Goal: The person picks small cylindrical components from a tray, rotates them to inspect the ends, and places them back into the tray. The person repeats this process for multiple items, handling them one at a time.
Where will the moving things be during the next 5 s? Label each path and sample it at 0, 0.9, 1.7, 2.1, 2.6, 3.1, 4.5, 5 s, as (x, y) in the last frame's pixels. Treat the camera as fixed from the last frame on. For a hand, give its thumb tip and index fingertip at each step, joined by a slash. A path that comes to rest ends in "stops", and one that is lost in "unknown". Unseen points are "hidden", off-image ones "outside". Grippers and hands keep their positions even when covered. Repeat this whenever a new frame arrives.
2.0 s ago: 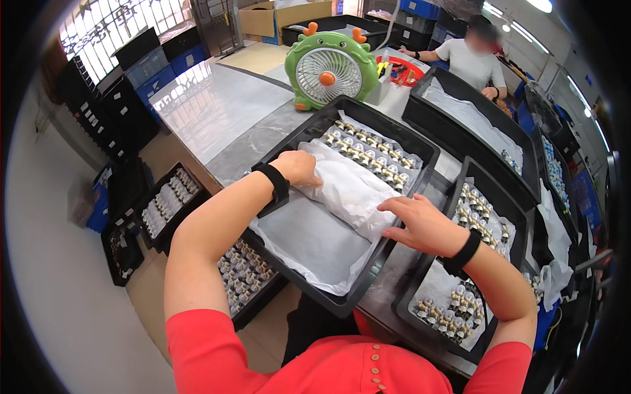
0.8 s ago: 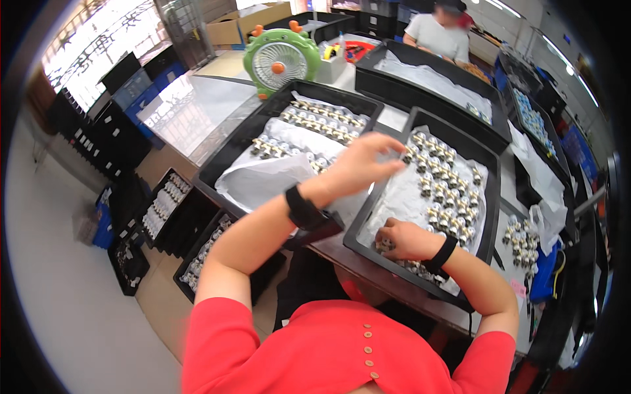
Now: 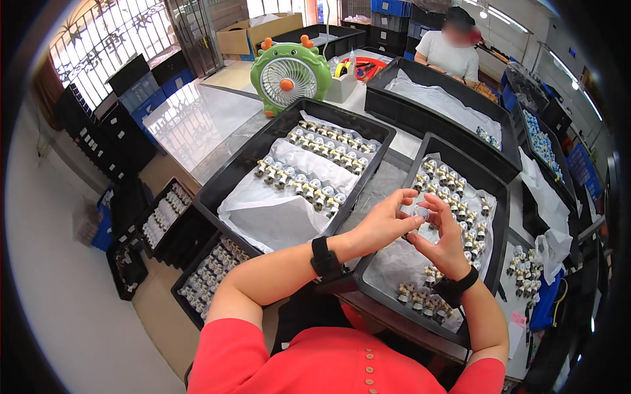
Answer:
white tissue paper sheet: (271, 215) (271, 215) (271, 215) (271, 215) (271, 215) (271, 215) (271, 215) (293, 209)
small white and gold figurine: (416, 212) (422, 215) (425, 216) (425, 216) (423, 224) (422, 221) (275, 223) (303, 227)
left hand: (422, 219)/(416, 194) (417, 222)/(423, 195) (416, 210)/(428, 198) (416, 208)/(428, 199) (411, 210)/(422, 209) (409, 203)/(428, 211) (288, 214)/(289, 224) (308, 229)/(302, 224)
right hand: (410, 237)/(426, 195) (407, 243)/(433, 190) (408, 244)/(437, 189) (406, 245)/(435, 189) (406, 244)/(428, 195) (403, 249)/(436, 188) (388, 242)/(384, 231) (336, 205)/(332, 191)

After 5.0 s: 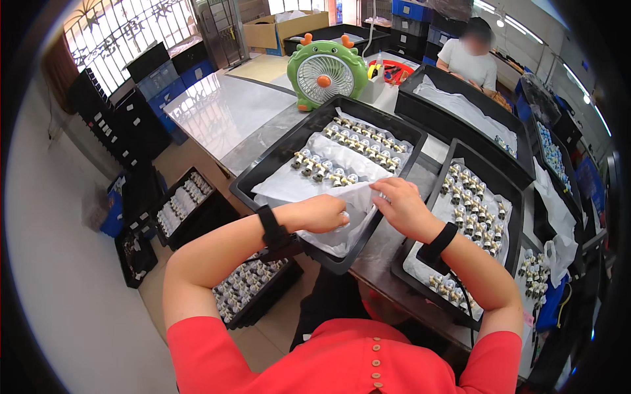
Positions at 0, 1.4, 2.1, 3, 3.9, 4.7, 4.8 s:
small white and gold figurine: (342, 219) (353, 220) hidden (366, 216) stops
small white and gold figurine: (435, 283) (435, 283) (437, 273) (468, 223) (463, 218) (456, 216) (456, 214)
left hand: (346, 221)/(339, 217) (357, 212)/(355, 215) (459, 227)/(463, 223) (457, 227)/(459, 212) (454, 221)/(452, 212) (453, 219)/(448, 207) (453, 217)/(448, 206)
right hand: (376, 200)/(372, 186) (459, 222)/(456, 206) (435, 282)/(432, 267) (458, 233)/(469, 213) (468, 232)/(474, 213) (472, 267)/(468, 258) (479, 221)/(479, 209)

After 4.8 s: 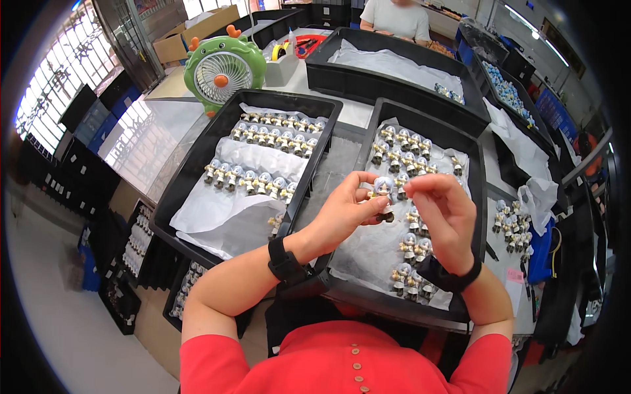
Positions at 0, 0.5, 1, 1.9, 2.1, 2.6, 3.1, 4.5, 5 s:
small white and gold figurine: (383, 197) (379, 192) (378, 190) (380, 193) (381, 193) (382, 191) (383, 190) (384, 191) (396, 206)
right hand: (416, 200)/(411, 186) (390, 202)/(391, 178) (382, 218)/(388, 174) (378, 224)/(390, 167) (378, 224)/(390, 167) (379, 221)/(388, 169) (379, 220)/(389, 168) (385, 215)/(392, 205) (516, 184)/(503, 191)

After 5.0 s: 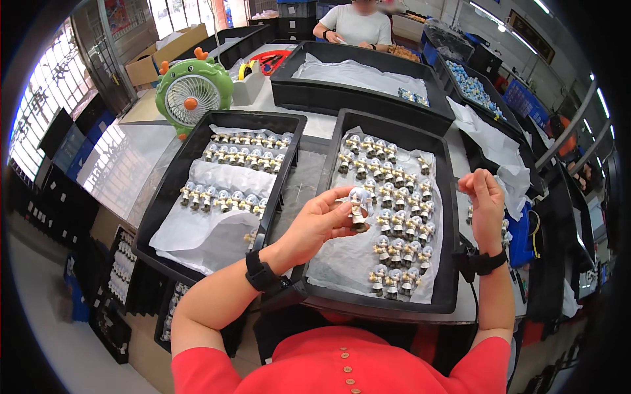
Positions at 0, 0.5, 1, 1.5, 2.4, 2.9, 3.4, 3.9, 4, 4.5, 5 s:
white tissue paper sheet: (200, 236) (200, 236) (200, 236) (200, 236) (200, 236) (200, 236) (200, 236) (200, 236) (200, 236) (200, 236) (214, 233)
small white and gold figurine: (359, 209) (350, 196) (352, 198) (350, 205) (348, 203) (348, 203) (349, 204) (336, 200) (316, 208) (219, 251) (231, 232)
left hand: (350, 203)/(358, 191) (341, 192)/(346, 175) (341, 197)/(347, 184) (356, 207)/(363, 194) (336, 187)/(358, 182) (337, 188)/(360, 183) (342, 189)/(361, 185) (347, 188)/(350, 189) (337, 206)/(335, 202) (237, 255)/(236, 233) (242, 234)/(232, 222)
right hand: (479, 174)/(467, 182) (346, 227)/(363, 163) (348, 228)/(359, 172) (352, 226)/(355, 183) (349, 230)/(355, 186) (349, 229)/(354, 184) (352, 231)/(355, 183) (356, 218)/(362, 172) (359, 215)/(363, 173) (364, 206)/(363, 175) (367, 204)/(362, 184)

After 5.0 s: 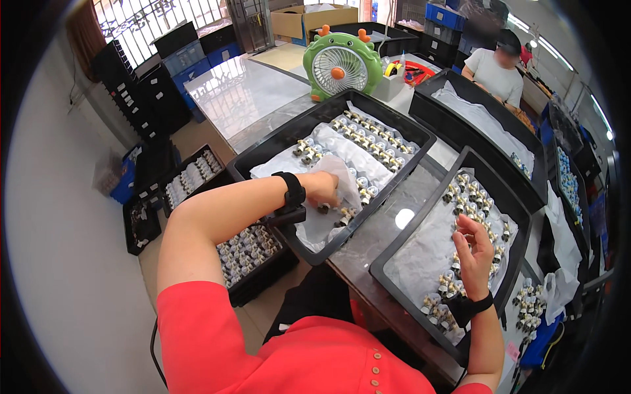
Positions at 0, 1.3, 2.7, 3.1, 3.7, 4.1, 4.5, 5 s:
small white and gold figurine: (326, 200) (338, 206) stops
small white and gold figurine: hidden (440, 271) (459, 224) (458, 225) (455, 226) (457, 226) (455, 233) (455, 232)
left hand: (335, 206)/(330, 192) (456, 244)/(459, 239) (455, 233)/(463, 202) (450, 211)/(460, 201) (453, 219)/(458, 206) (450, 214)/(457, 207) (455, 233)/(462, 226) (453, 219)/(464, 226)
right hand: (457, 236)/(461, 218) (437, 283)/(440, 270) (443, 249)/(476, 207) (444, 250)/(476, 206) (442, 248)/(475, 204) (442, 248)/(484, 203) (435, 253)/(477, 205) (434, 252)/(471, 206)

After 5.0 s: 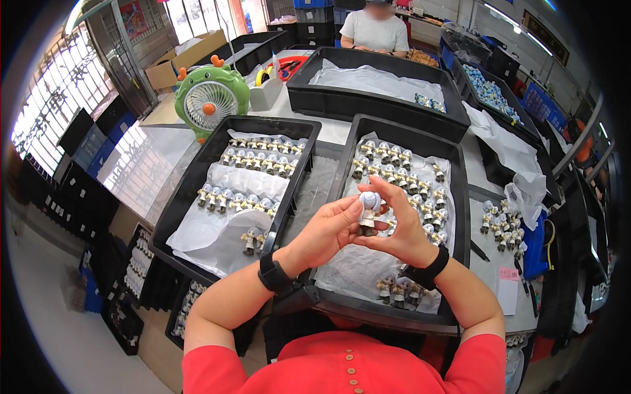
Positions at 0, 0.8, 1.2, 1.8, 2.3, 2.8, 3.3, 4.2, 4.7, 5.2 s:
small white and gold figurine: (369, 212) (367, 210) (362, 203) (357, 207) (359, 211) (369, 208) (363, 202) (363, 209) (348, 216) (332, 207)
black pen: (479, 250) (479, 250) (479, 250) (475, 247) (472, 244) (508, 226) (441, 183) (396, 202) (489, 233) (487, 261)
left hand: (357, 201)/(379, 199) (356, 199)/(378, 196) (348, 195)/(373, 184) (353, 203)/(370, 189) (359, 209)/(374, 195) (366, 217)/(380, 188) (361, 204)/(367, 178) (352, 200)/(365, 199) (346, 209)/(351, 203) (331, 201)/(334, 195)
right hand: (358, 240)/(373, 178) (359, 240)/(366, 185) (369, 232)/(378, 224) (427, 178)/(424, 178) (473, 240)/(478, 236) (511, 219)/(509, 209) (434, 182)/(426, 183) (384, 215)/(382, 205) (488, 241)/(490, 235) (447, 254)/(450, 250)

